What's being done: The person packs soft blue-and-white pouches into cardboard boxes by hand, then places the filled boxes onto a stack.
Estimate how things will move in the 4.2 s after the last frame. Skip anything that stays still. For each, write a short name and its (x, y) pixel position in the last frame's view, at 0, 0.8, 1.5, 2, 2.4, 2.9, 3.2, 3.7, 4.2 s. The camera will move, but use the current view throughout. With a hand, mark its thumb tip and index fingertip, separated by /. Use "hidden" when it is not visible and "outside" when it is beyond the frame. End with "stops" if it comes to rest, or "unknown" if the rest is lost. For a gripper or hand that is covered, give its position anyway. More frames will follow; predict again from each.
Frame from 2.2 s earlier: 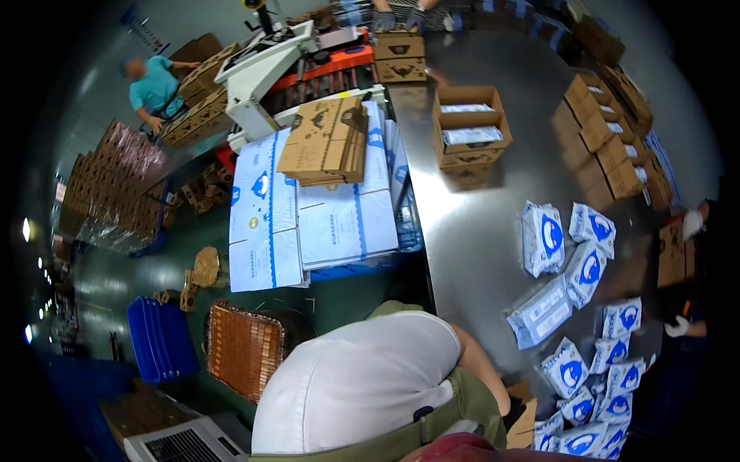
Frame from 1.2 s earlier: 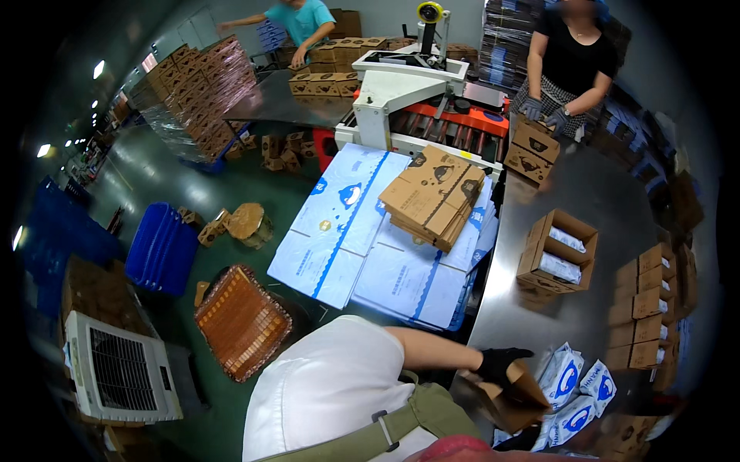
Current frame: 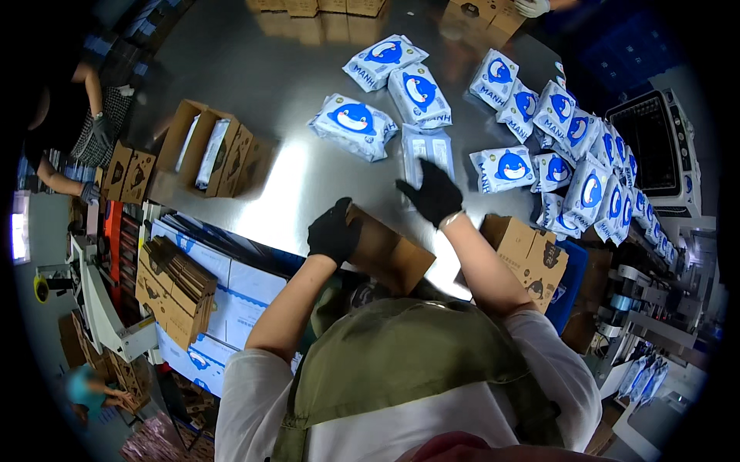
brown printed cardboard box: (387, 251) (395, 213) (257, 170) (246, 170) stops
brown printed cardboard box: (530, 260) (530, 260) (510, 274) (535, 284) (446, 203) (404, 203) (417, 192) (370, 245) (376, 238)
blue-and-white whale pouch: (427, 158) (404, 263) (240, 151) (236, 167) stops
blue-and-white whale pouch: (353, 125) (353, 125) (353, 125) (353, 125) (353, 125) (353, 125) (353, 125) (353, 125) (388, 136)
left hand: (359, 224)/(350, 206) (375, 209)/(372, 191) (253, 177)/(241, 171) (518, 251)/(499, 241) (390, 192)/(393, 169) (376, 206)/(354, 182) (397, 217)/(395, 188) (332, 218)/(333, 210) (331, 215)/(334, 209)
right hand: (397, 194)/(412, 168) (415, 271)/(397, 218) (549, 256)/(559, 260) (583, 281)/(580, 285) (514, 197)/(509, 187) (428, 192)/(428, 189) (495, 177)/(492, 163) (344, 183)/(347, 156) (399, 141)/(385, 111)

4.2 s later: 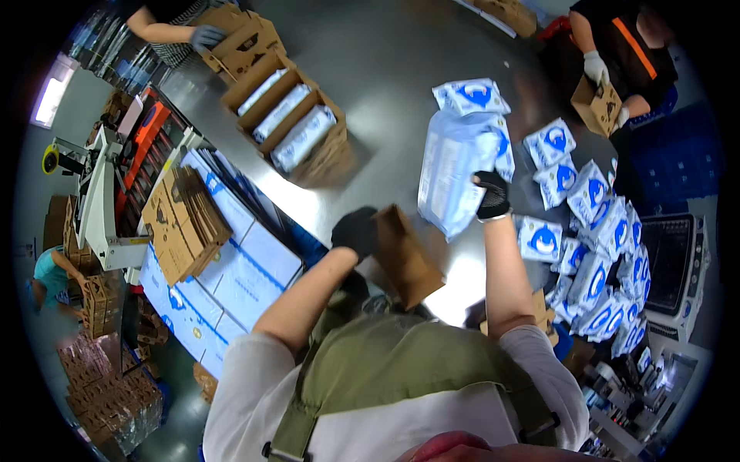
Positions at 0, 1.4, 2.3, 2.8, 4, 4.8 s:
brown printed cardboard box: (405, 256) (308, 153) stops
brown printed cardboard box: hidden (497, 334) (437, 234) (439, 233) (416, 242) (351, 191)
brown printed cardboard box: hidden hidden (528, 327) (528, 327) (528, 327) (510, 333)
blue-and-white whale pouch: (457, 171) hidden (298, 145) stops
blue-and-white whale pouch: (501, 148) (501, 148) (501, 148) (501, 148) (468, 206) (346, 163)
left hand: (374, 219)/(377, 215) (480, 278)/(476, 253) (412, 242)/(400, 192) (443, 263)/(451, 237) (407, 202)/(404, 187) (333, 197)/(326, 187)
right hand: (466, 180)/(461, 148) (540, 343)/(543, 353) (468, 258)/(481, 245) (477, 239)/(477, 232) (477, 248)/(480, 191) (544, 331)/(549, 337)

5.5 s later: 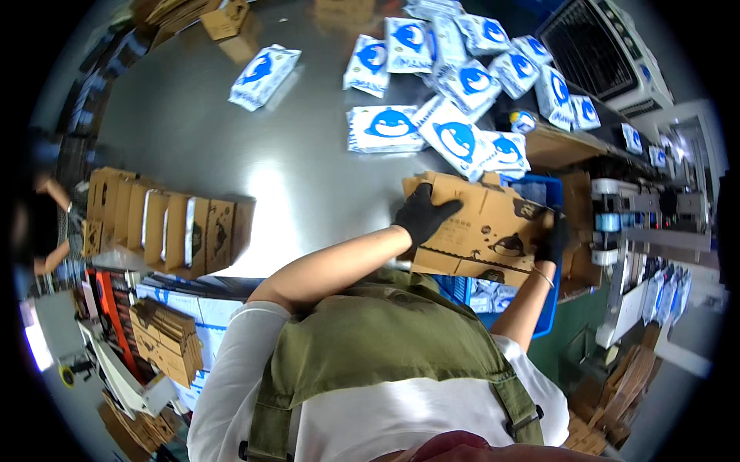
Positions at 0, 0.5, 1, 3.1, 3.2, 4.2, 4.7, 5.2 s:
brown printed cardboard box: (476, 231) (298, 207) (291, 194) (204, 229) (201, 225) (167, 225) stops
brown printed cardboard box: hidden (462, 222) (462, 222) (457, 224) (458, 226) (302, 204) (319, 178) (316, 222)
blue-and-white whale pouch: (264, 76) (264, 76) (264, 76) (191, 209) (187, 202) hidden hidden hidden
left hand: (452, 206)/(432, 187) (296, 221)/(271, 182) (321, 212)/(307, 187) (191, 227)/(185, 229) (185, 224)/(180, 228) (297, 205)/(246, 173) (303, 198)/(311, 182) (282, 200)/(282, 184)
right hand: (546, 207)/(544, 206) (344, 185)/(348, 171) (344, 168)/(344, 154) (490, 211)/(512, 203) (490, 211)/(511, 203) (328, 213)/(338, 207) (389, 153)/(391, 143) (402, 106)/(405, 91)

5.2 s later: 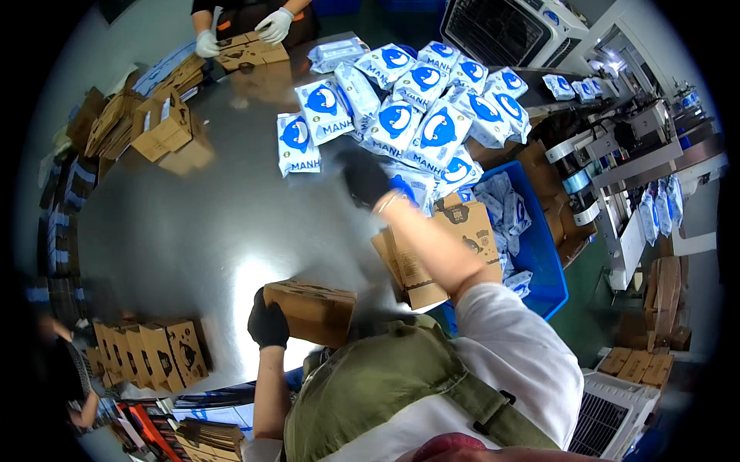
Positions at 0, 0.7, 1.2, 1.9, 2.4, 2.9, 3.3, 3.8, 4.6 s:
brown printed cardboard box: (310, 312) (311, 312) (312, 313) (308, 316) (199, 353) hidden hidden hidden hidden
brown printed cardboard box: (449, 252) (449, 252) (449, 252) (449, 252) (439, 257) (449, 256) (465, 240) (472, 220) hidden
blue-and-white whale pouch: (438, 135) (506, 170) hidden hidden hidden hidden hidden hidden hidden
blue-and-white whale pouch: (407, 187) (407, 187) (337, 213) (287, 313) hidden hidden hidden hidden hidden
left hand: (272, 303)/(266, 289) (278, 306)/(264, 291) (276, 300)/(265, 287) (311, 328)/(305, 312) (187, 327)/(176, 326) (383, 257)/(354, 245) (441, 227)/(420, 221) (425, 217)/(410, 217) (342, 223)/(345, 223)
right hand: (341, 175)/(338, 159) (472, 163)/(480, 147) (359, 225)/(356, 191) (319, 318)/(315, 303) (437, 253)/(437, 239) (478, 275)/(487, 260) (460, 258)/(462, 239) (477, 239)/(476, 230) (478, 227)/(475, 220)

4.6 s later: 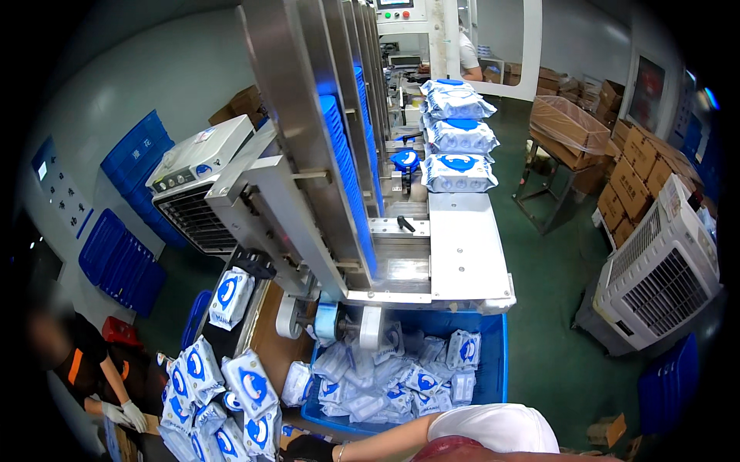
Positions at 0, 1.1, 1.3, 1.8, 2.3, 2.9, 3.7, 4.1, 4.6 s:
right hand: (303, 453)/(300, 446) outside outside outside outside outside outside outside outside

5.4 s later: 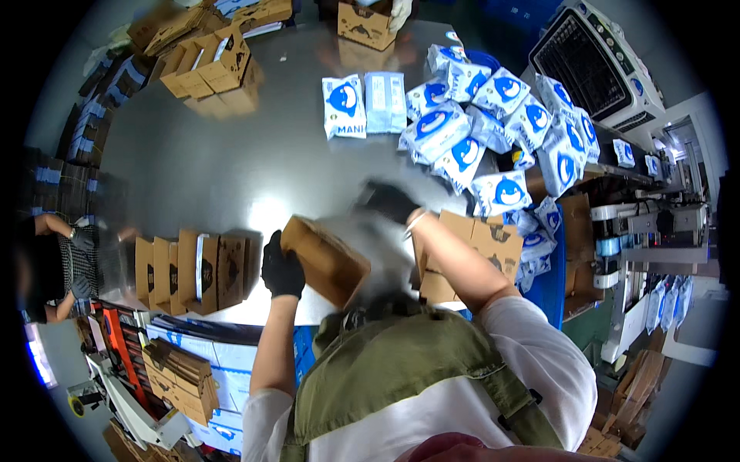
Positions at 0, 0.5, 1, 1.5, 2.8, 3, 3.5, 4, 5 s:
brown printed cardboard box: (326, 261) (329, 258) (348, 277) (281, 272) (189, 263) stops
brown printed cardboard box: (474, 254) (474, 254) (474, 254) (449, 275) (465, 269) (405, 263) (334, 261) (317, 251) (327, 236)
blue-and-white whale pouch: (436, 129) (371, 131) (327, 245) (286, 257) hidden hidden hidden hidden hidden
blue-and-white whale pouch: (460, 161) (460, 161) (460, 161) (460, 161) (460, 161) (460, 161) (460, 161) (460, 161) (342, 285)
left hand: (288, 250)/(277, 232) (291, 253)/(281, 234) (301, 246)/(289, 233) (300, 279)/(294, 280) (416, 225)/(398, 229) (340, 242)/(329, 225) (326, 270)/(293, 249) (296, 260)/(295, 249) (309, 257)/(303, 245)
right hand: (367, 196)/(376, 182) (384, 148)/(390, 110) (350, 268)/(349, 218) (457, 222)/(464, 210) (523, 236)/(527, 218) (480, 222)/(477, 201) (356, 236)/(357, 227) (340, 250)/(344, 234) (355, 276)/(339, 240)

